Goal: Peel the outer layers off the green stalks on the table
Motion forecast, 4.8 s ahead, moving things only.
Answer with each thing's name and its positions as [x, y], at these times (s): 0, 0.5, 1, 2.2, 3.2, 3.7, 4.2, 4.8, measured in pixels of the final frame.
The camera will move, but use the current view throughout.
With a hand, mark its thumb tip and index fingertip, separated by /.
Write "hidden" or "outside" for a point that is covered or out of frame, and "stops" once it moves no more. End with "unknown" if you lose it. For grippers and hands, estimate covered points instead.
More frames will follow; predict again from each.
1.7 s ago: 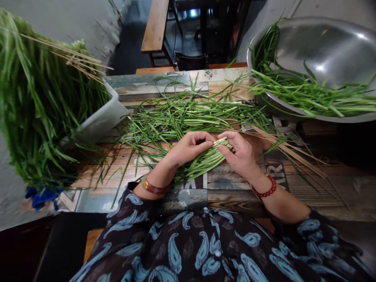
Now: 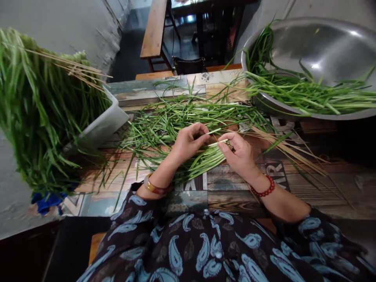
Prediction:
single green chive stalk: [210, 132] [213, 134] [212, 133] [213, 133] [214, 134] [214, 139] [216, 143] hidden
left hand: [210, 136]/[211, 136] [215, 137]/[214, 140] [214, 137]/[211, 139] [214, 135]/[213, 140] [214, 138]/[212, 141] [217, 142]/[213, 146] [217, 142]/[215, 149] [185, 119]/[188, 121]
right hand: [219, 144]/[220, 142] [219, 144]/[219, 142] [219, 144]/[219, 142] [219, 144]/[219, 142] [219, 144]/[219, 140] [217, 146]/[219, 130] [218, 145]/[219, 141] [217, 145]/[217, 143]

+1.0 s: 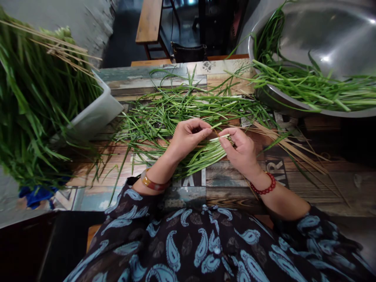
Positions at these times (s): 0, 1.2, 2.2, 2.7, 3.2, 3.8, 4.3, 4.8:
single green chive stalk: [213, 128] [214, 127] [215, 128] [215, 134] [216, 138] hidden hidden hidden
left hand: [215, 131]/[211, 133] [215, 130]/[213, 135] [215, 132]/[212, 136] [219, 137]/[214, 142] [218, 137]/[215, 144] [184, 111]/[187, 113] [206, 113]/[210, 114] [212, 113]/[211, 119]
right hand: [220, 139]/[219, 137] [220, 139]/[219, 138] [220, 139]/[220, 135] [218, 141]/[220, 124] [219, 140]/[219, 136] [217, 141]/[218, 138] stops

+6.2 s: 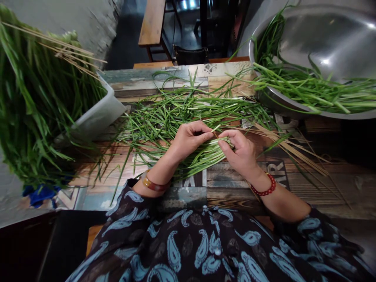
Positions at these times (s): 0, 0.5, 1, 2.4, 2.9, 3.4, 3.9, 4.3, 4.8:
single green chive stalk: hidden hidden hidden hidden hidden hidden hidden [209, 122] [215, 130]
left hand: [216, 135]/[215, 137] [214, 134]/[215, 136] [212, 133]/[213, 136] [217, 137]/[214, 143] [216, 141]/[214, 148] [191, 111]/[195, 111] [187, 107]/[188, 111] [207, 124]/[208, 126] [214, 132]/[215, 134]

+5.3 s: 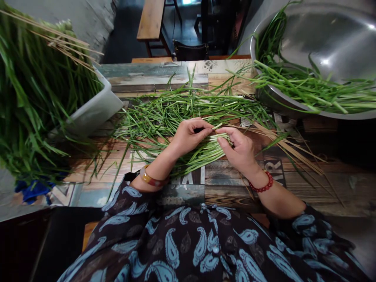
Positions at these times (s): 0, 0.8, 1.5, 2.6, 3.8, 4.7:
bunch of green chives on a skewer: [203, 154] [203, 155] [204, 155] [185, 137] [154, 194] [155, 192]
left hand: [212, 131]/[214, 133] [212, 131]/[215, 133] [212, 131]/[212, 134] [197, 112]/[195, 114] unknown
right hand: [219, 138]/[216, 134] [219, 138]/[220, 127] [219, 138]/[220, 126] [227, 134]/[219, 130] unknown

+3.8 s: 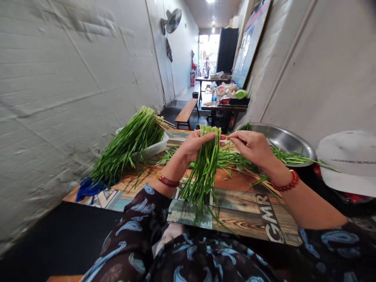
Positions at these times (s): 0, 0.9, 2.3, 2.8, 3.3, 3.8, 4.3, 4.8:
bunch of green chives on a skewer: [205, 163] [203, 166] [208, 161] [214, 134] [197, 135] [212, 189] [204, 192] [201, 190]
left hand: [217, 135]/[220, 135] [205, 137]/[205, 142] [213, 157]/[213, 155] [183, 146]/[186, 135] [204, 151]/[202, 131] [209, 198]/[210, 196] [162, 167]/[163, 166] [169, 156]/[168, 157]
right hand: [231, 139]/[226, 141] [226, 141]/[224, 145] [230, 137]/[225, 140] [240, 119]/[234, 121] [217, 129]/[212, 131] [226, 187]/[229, 179] [221, 178]/[223, 181] [220, 177]/[221, 180]

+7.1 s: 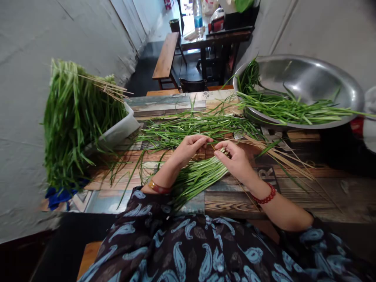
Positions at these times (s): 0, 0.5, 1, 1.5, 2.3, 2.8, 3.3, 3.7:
single green chive stalk: [209, 142] [209, 142] [211, 143] [211, 142] [211, 143] [211, 145] [212, 147] [212, 150]
left hand: [210, 139]/[212, 143] [212, 143]/[210, 146] [212, 144]/[212, 146] [212, 144]/[212, 145] [213, 145]/[212, 147] [213, 145]/[213, 149] [215, 149]/[213, 155] [215, 150]/[213, 156]

